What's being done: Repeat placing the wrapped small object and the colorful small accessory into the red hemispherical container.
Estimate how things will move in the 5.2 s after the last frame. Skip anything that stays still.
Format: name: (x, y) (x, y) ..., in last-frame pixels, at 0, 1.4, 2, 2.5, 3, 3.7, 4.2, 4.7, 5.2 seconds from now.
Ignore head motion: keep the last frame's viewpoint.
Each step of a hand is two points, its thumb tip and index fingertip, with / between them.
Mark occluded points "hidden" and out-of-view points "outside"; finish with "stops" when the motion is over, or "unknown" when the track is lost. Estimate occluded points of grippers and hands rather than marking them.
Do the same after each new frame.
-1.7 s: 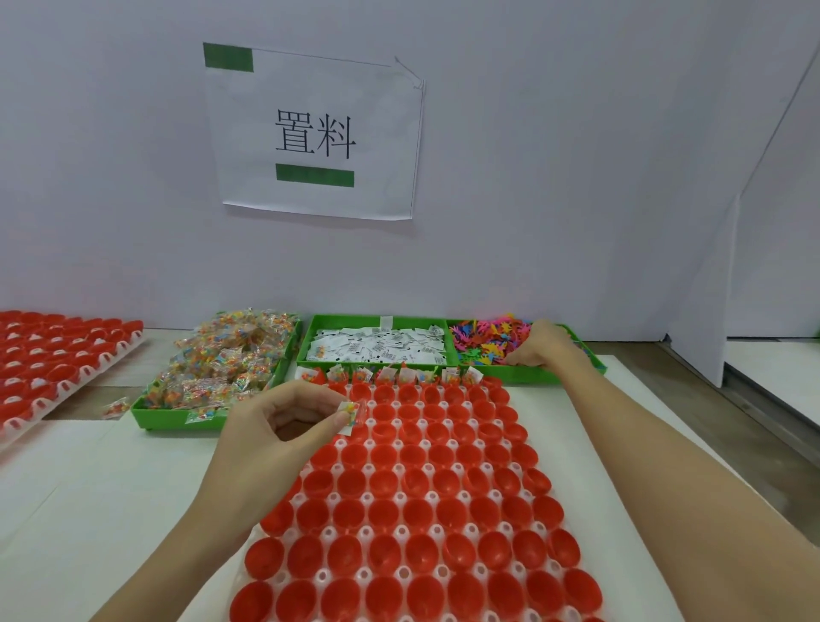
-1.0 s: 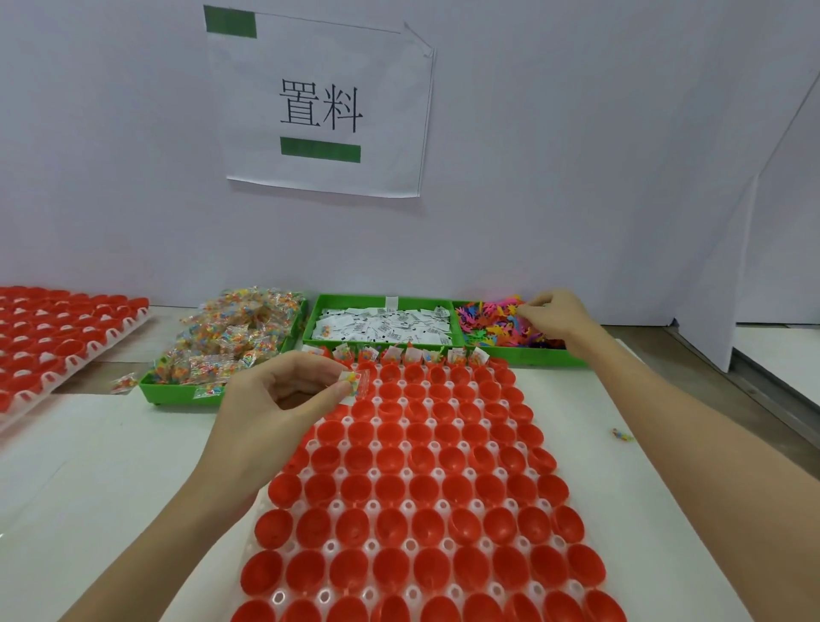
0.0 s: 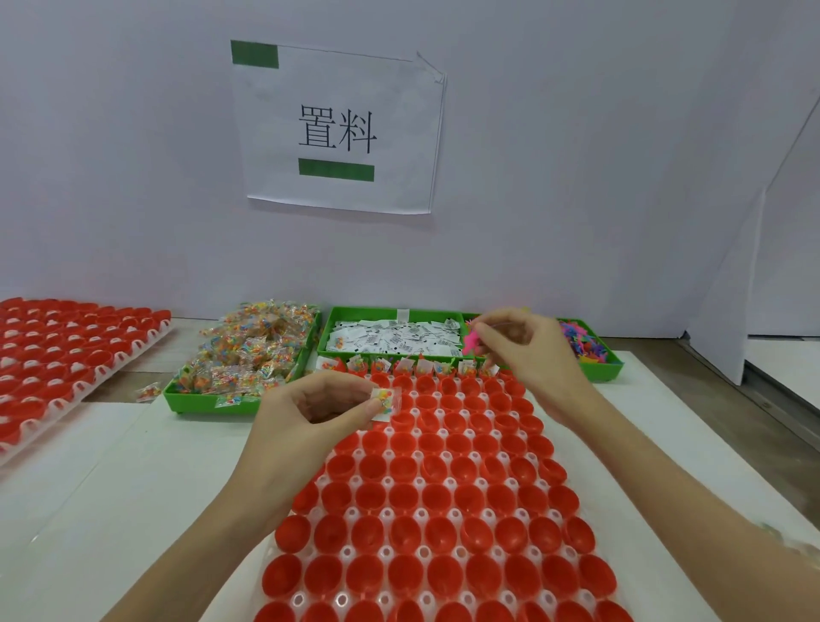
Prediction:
clear wrapped packet with white slip: (382, 403) (470, 331) (514, 351) hidden hidden hidden hidden hidden hidden
small pink plastic toy: (471, 340) (478, 318) hidden hidden hidden hidden hidden hidden hidden
left hand: (382, 405)/(377, 393) (472, 330)/(466, 328) (515, 352)/(510, 348) (507, 363)/(505, 361) (505, 361)/(509, 360) (524, 375)/(512, 370) (507, 368)/(512, 374) (481, 361)/(508, 369) (496, 361)/(508, 366)
right hand: (479, 330)/(471, 327) (477, 329)/(475, 320) (518, 352)/(517, 348) (513, 363)/(515, 361) (505, 367)/(511, 363) (512, 366)/(512, 366) (515, 375)/(513, 374) (515, 362)/(515, 366) (514, 362)/(512, 363)

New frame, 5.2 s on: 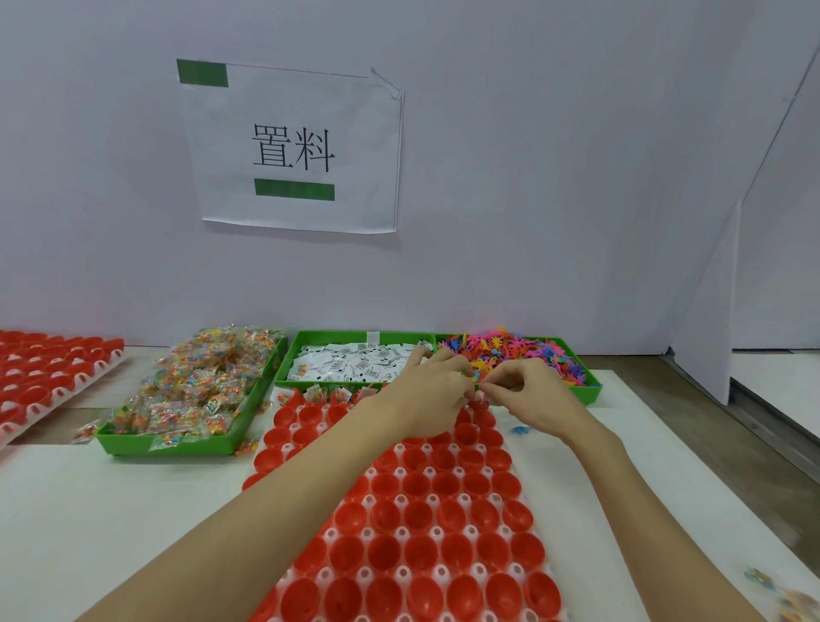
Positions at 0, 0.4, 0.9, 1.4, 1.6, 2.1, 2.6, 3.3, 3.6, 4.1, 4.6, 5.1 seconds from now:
left hand: (462, 389)/(477, 393) (443, 408)/(485, 408) (442, 406)/(489, 406) (441, 409)/(477, 413) (442, 408)/(480, 412) (446, 408)/(479, 411) (438, 411)/(479, 415) (438, 409)/(478, 414) (422, 388)/(467, 396) (218, 424)/(219, 407) (214, 426)/(208, 417) (224, 418)/(230, 411)
right hand: (483, 388)/(482, 389) (476, 395)/(479, 393) (484, 380)/(478, 386) (476, 392)/(477, 389) (478, 395)/(478, 393) (477, 392)/(477, 387) (478, 395)/(480, 388) (482, 378)/(476, 375) (496, 369)/(483, 374) (494, 344)/(481, 348) (420, 364)/(407, 374) (393, 378)/(405, 375)

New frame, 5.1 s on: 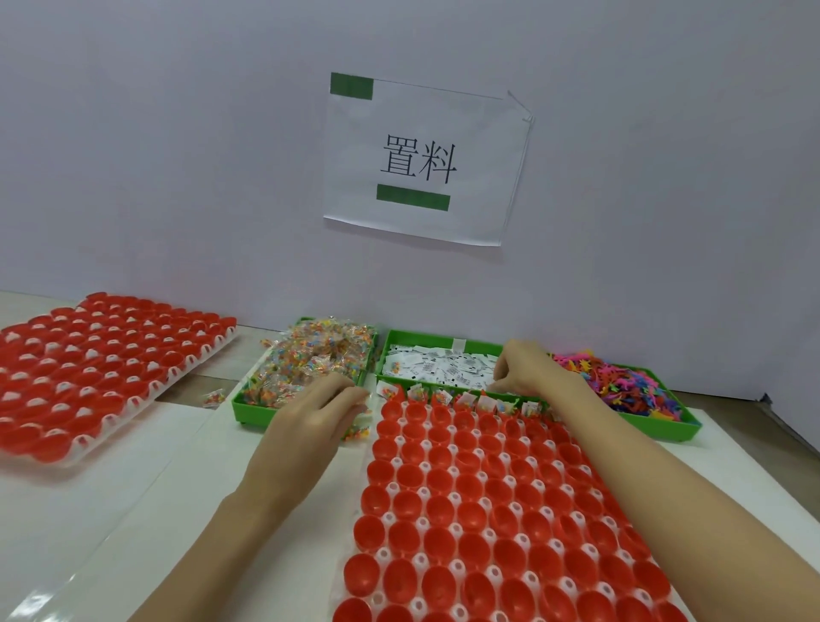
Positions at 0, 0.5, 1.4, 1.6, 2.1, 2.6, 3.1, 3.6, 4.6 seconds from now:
clear packet of colorful bits: hidden (372, 410) (372, 406) (373, 405) (375, 405) (386, 402) (430, 414) (437, 430) (397, 406)
folded white paper slip: hidden hidden hidden hidden (498, 367) (483, 341) (439, 413) (438, 421) (397, 400)
left hand: (358, 404)/(359, 398) (370, 417)/(366, 410) (368, 414)/(369, 409) (367, 415)/(368, 410) (369, 419)/(368, 410) (381, 403)/(380, 394) (425, 414)/(420, 412) (438, 426)/(437, 410) (393, 404)/(394, 393)
right hand: (488, 388)/(498, 386) (490, 389)/(503, 392) (502, 366)/(498, 366) (502, 375)/(497, 374) (498, 369)/(499, 367) (485, 346)/(487, 346) (436, 419)/(438, 415) (439, 428)/(442, 419) (578, 404)/(584, 396)

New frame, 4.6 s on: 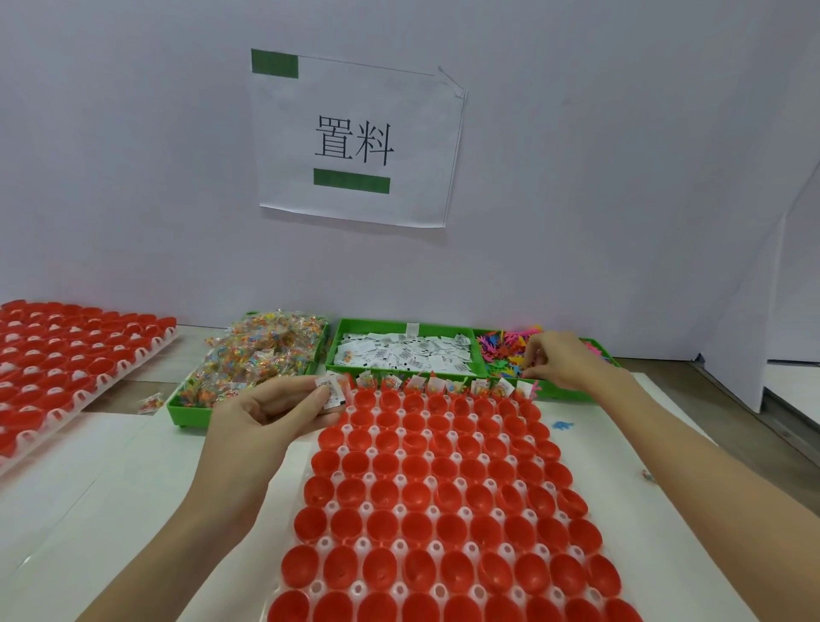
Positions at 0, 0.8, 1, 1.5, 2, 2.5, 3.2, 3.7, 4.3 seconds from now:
clear packet of colorful bits: (331, 395) (296, 390) (329, 398) (331, 389) (327, 404) (336, 413) (331, 418) stops
folded white paper slip: (331, 389) (298, 382) (333, 392) (333, 383) (329, 399) (340, 409) hidden hidden hidden
small orange plastic toy: hidden (443, 359) (396, 377) (342, 368) (336, 385) (340, 393) hidden hidden hidden
left hand: (326, 393)/(327, 382) (295, 382)/(297, 371) (329, 394)/(334, 383) (328, 386)/(328, 367) (329, 401)/(325, 386) (337, 411)/(339, 400) (329, 416)/(330, 414) (327, 421)/(333, 417) (319, 426)/(332, 414)
right hand: (524, 377)/(530, 369) (447, 359)/(446, 352) (400, 379)/(402, 374) (352, 376)/(355, 372) (336, 398)/(340, 385) (347, 400)/(344, 393) (334, 413)/(336, 408) (343, 406)/(339, 404) (361, 375)/(359, 384)

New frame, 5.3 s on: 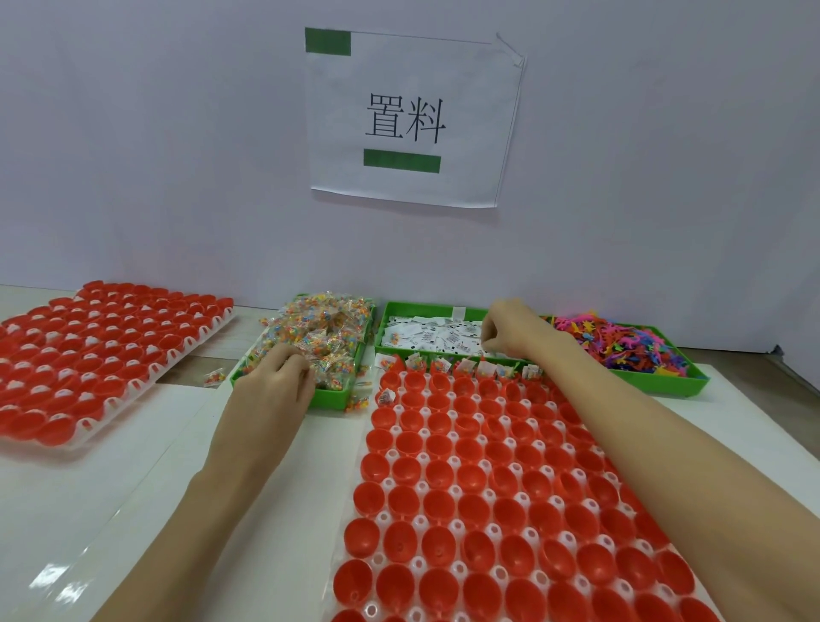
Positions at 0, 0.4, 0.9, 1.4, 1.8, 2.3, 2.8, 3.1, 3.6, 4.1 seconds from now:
clear packet of colorful bits: hidden hidden (379, 365) (454, 402) (446, 399) (452, 410) (456, 425) (449, 417) (450, 418) (447, 412)
folded white paper slip: hidden hidden (470, 329) (453, 410) (439, 386) (447, 399) (450, 409) (446, 410) (447, 410) (443, 404)
left hand: (303, 375)/(302, 380) (328, 351)/(319, 359) (371, 373)/(371, 370) (445, 401)/(443, 391) (435, 404)/(435, 382) (445, 412)/(438, 395) (451, 424)/(445, 406) (445, 422)/(438, 404) (445, 424)/(438, 406) (442, 417)/(433, 401)
right hand: (491, 346)/(488, 347) (505, 339)/(507, 344) (481, 322)/(477, 333) (461, 398)/(457, 407) (461, 393)/(455, 397) (491, 391)/(477, 387) (465, 412)/(460, 407) (607, 334)/(596, 336) (605, 361)/(634, 367) (607, 338)/(609, 340)

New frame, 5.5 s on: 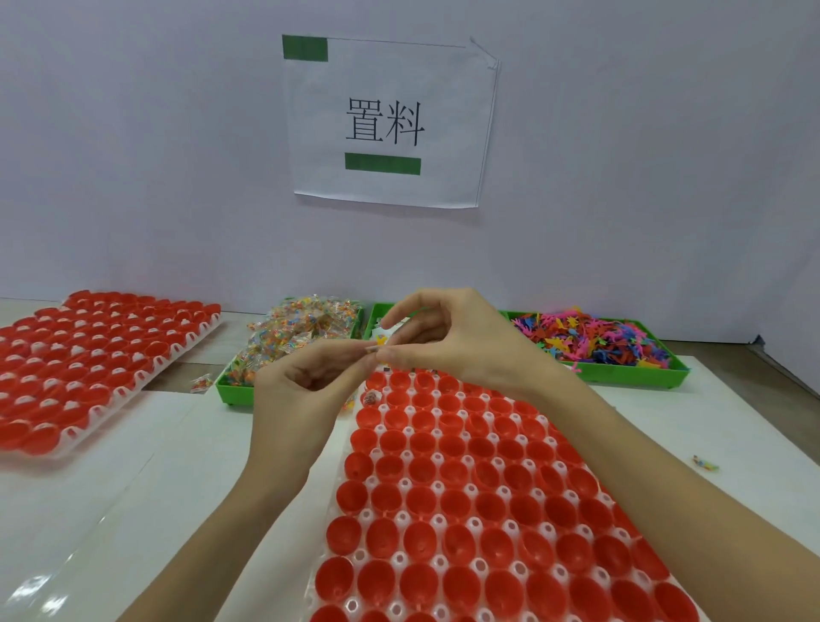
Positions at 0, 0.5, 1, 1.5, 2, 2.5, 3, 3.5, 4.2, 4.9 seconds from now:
clear packet of colorful bits: (381, 341) (404, 361) hidden hidden hidden (398, 397) stops
folded white paper slip: (382, 335) (401, 358) hidden hidden hidden hidden hidden hidden hidden hidden
left hand: (376, 361)/(372, 343) (366, 363)/(372, 348) (349, 392)/(394, 381) (354, 404)/(390, 401) (345, 413)/(387, 405) (350, 395)/(388, 395) (309, 394)/(314, 386) (295, 391)/(296, 388) (302, 389)/(290, 383) (295, 408)/(299, 395)
right hand: (385, 352)/(387, 330) (413, 356)/(419, 346) (392, 390)/(394, 381) (399, 397)/(395, 390) (399, 392)/(395, 390) (397, 378)/(392, 371) (504, 333)/(486, 343) (527, 330)/(511, 340) (487, 355)/(509, 344) (516, 321)/(515, 331)

